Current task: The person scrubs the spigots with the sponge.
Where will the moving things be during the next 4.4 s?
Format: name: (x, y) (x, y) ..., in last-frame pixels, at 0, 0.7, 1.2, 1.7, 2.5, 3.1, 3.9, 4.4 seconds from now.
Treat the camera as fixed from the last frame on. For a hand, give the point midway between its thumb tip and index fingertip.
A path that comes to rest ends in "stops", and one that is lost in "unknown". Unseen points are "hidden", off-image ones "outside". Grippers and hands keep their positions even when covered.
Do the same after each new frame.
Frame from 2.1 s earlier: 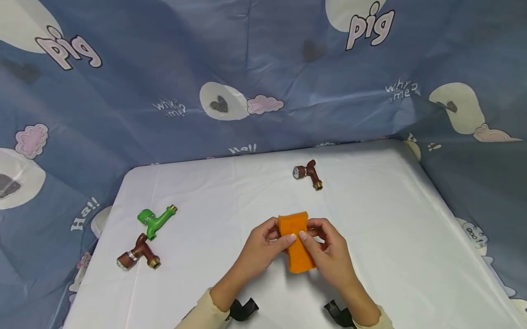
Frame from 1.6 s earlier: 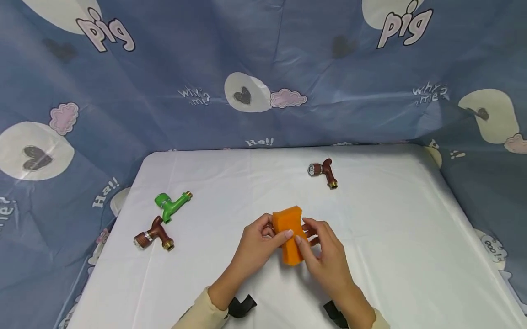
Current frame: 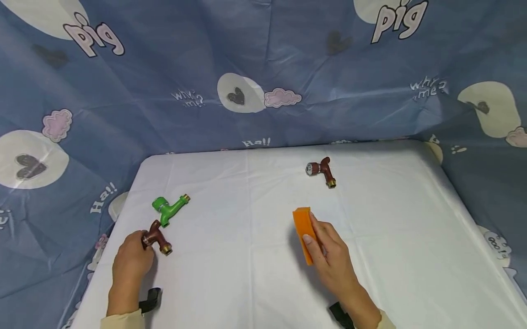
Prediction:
orange sponge: (305, 235) (305, 235) (292, 234) (266, 240) (292, 219) (294, 238) (300, 242) (284, 242)
brown spigot: (155, 236) (153, 227) (226, 208) (262, 217) (272, 230) (269, 219) (263, 215) (263, 211)
left hand: (140, 240) (141, 234) (213, 215) (247, 224) (259, 232) (254, 224) (250, 219) (251, 218)
right hand: (302, 226) (302, 226) (286, 231) (256, 245) (287, 222) (286, 230) (289, 242) (275, 245)

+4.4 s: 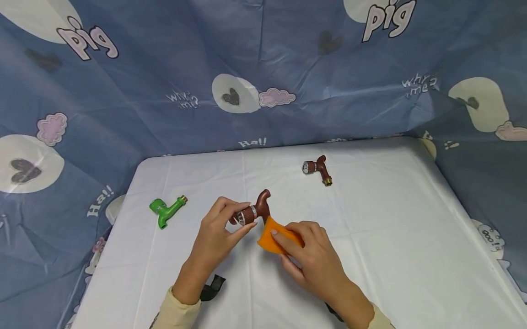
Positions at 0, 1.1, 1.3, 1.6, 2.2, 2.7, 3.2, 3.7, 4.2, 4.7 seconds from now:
orange sponge: (280, 239) (284, 221) (288, 221) (293, 227) (270, 216) (274, 221) (289, 227) (295, 226) (279, 230) (287, 235)
brown spigot: (259, 209) (258, 218) (259, 217) (249, 206) (254, 198) (256, 200) (260, 214) (259, 217) (268, 212) (267, 221)
right hand: (272, 242) (278, 225) (282, 226) (287, 230) (263, 223) (267, 226) (282, 232) (287, 233) (274, 236) (283, 237)

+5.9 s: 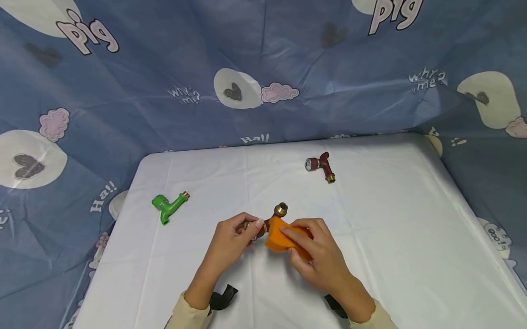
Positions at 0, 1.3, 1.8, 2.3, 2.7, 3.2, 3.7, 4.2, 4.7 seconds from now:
orange sponge: (287, 237) (287, 235) (297, 221) (301, 218) (305, 216) (308, 224) (307, 229) (308, 214) (296, 226)
brown spigot: (268, 222) (268, 218) (270, 225) (270, 228) (274, 234) (272, 228) (265, 222) stops
left hand: (257, 223) (255, 223) (258, 227) (260, 231) (265, 234) (260, 227) (254, 222) stops
right hand: (281, 238) (281, 235) (290, 221) (301, 219) (304, 216) (305, 223) (304, 227) (302, 213) (289, 230)

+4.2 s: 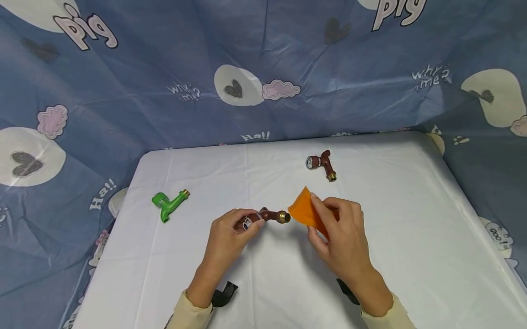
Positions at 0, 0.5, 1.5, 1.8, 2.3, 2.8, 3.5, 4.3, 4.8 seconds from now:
orange sponge: (310, 213) (297, 226) (288, 236) (299, 235) (293, 231) (285, 226) (290, 229) (290, 231) (286, 244)
brown spigot: (266, 217) (264, 218) (260, 212) (259, 211) (264, 218) (267, 237) (262, 225) (265, 230) (261, 232)
left hand: (255, 219) (255, 220) (249, 213) (247, 213) (253, 217) (262, 229) (261, 223) (263, 229) (262, 227)
right hand: (304, 212) (290, 229) (284, 235) (293, 234) (287, 229) (279, 226) (282, 228) (284, 231) (278, 242)

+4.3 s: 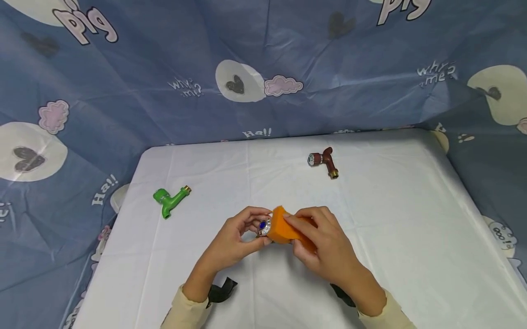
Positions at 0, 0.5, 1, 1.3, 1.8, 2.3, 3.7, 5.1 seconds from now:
orange sponge: (291, 228) (287, 242) (287, 242) (286, 239) (288, 238) (290, 242) (299, 229) (298, 217)
left hand: (264, 227) (263, 224) (257, 219) (260, 220) (260, 222) (262, 220) (265, 219) (268, 221)
right hand: (285, 228) (279, 240) (279, 242) (279, 239) (280, 240) (282, 241) (291, 229) (292, 222)

